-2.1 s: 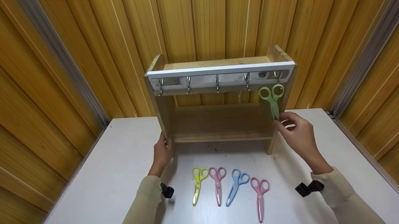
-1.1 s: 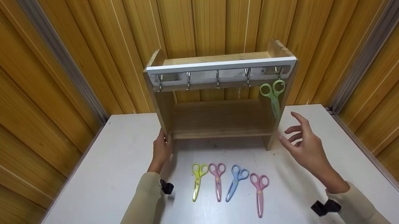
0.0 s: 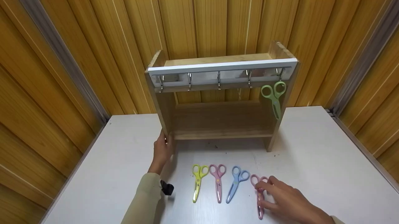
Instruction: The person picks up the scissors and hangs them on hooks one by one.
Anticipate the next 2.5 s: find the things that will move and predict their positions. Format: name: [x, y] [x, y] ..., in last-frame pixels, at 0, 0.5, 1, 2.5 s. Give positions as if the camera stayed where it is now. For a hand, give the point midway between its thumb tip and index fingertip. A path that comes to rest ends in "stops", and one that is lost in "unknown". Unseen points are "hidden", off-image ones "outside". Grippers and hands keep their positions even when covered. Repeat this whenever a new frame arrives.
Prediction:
right hand: [258, 200] [260, 204] [268, 198] [280, 198]

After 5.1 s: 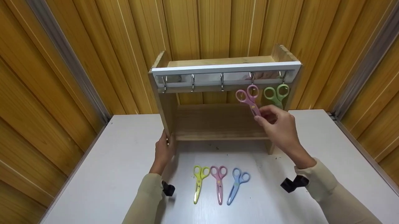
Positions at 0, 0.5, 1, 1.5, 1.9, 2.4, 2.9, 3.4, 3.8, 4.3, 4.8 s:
right hand: [259, 117] [258, 117] [255, 120] [254, 120] [255, 121] [260, 140] [246, 178] [238, 190] [235, 190] [235, 194] [242, 198]

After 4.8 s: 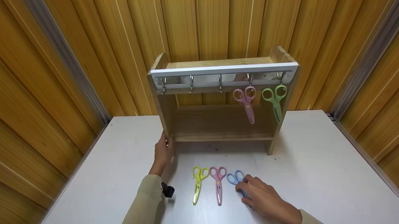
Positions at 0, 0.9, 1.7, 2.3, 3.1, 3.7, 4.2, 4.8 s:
blue scissors: [241, 186] [247, 188] [248, 187] [248, 188] [245, 159] [234, 134] [226, 113] [223, 106]
right hand: [242, 199] [260, 195] [262, 195] [262, 195] [258, 164] [246, 138] [237, 122] [232, 118]

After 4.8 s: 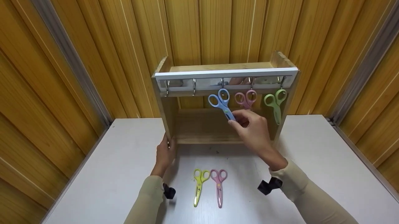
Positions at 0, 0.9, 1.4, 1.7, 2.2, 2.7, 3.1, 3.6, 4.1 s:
right hand: [233, 121] [230, 123] [229, 121] [229, 121] [229, 121] [232, 125] [234, 141] [226, 163] [221, 179]

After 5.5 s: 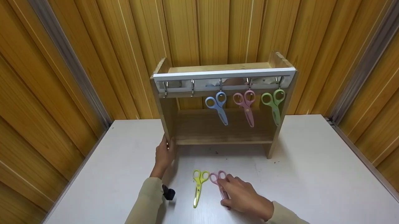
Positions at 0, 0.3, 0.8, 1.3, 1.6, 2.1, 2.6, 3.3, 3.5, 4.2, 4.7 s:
pink scissors with printed blade: [222, 187] [224, 187] [225, 187] [225, 187] [225, 187] [226, 185] [226, 185] [218, 161] [214, 153] [196, 118] [193, 113]
right hand: [223, 196] [227, 196] [234, 195] [236, 194] [237, 194] [238, 193] [237, 193] [232, 167] [227, 160] [205, 130] [200, 126]

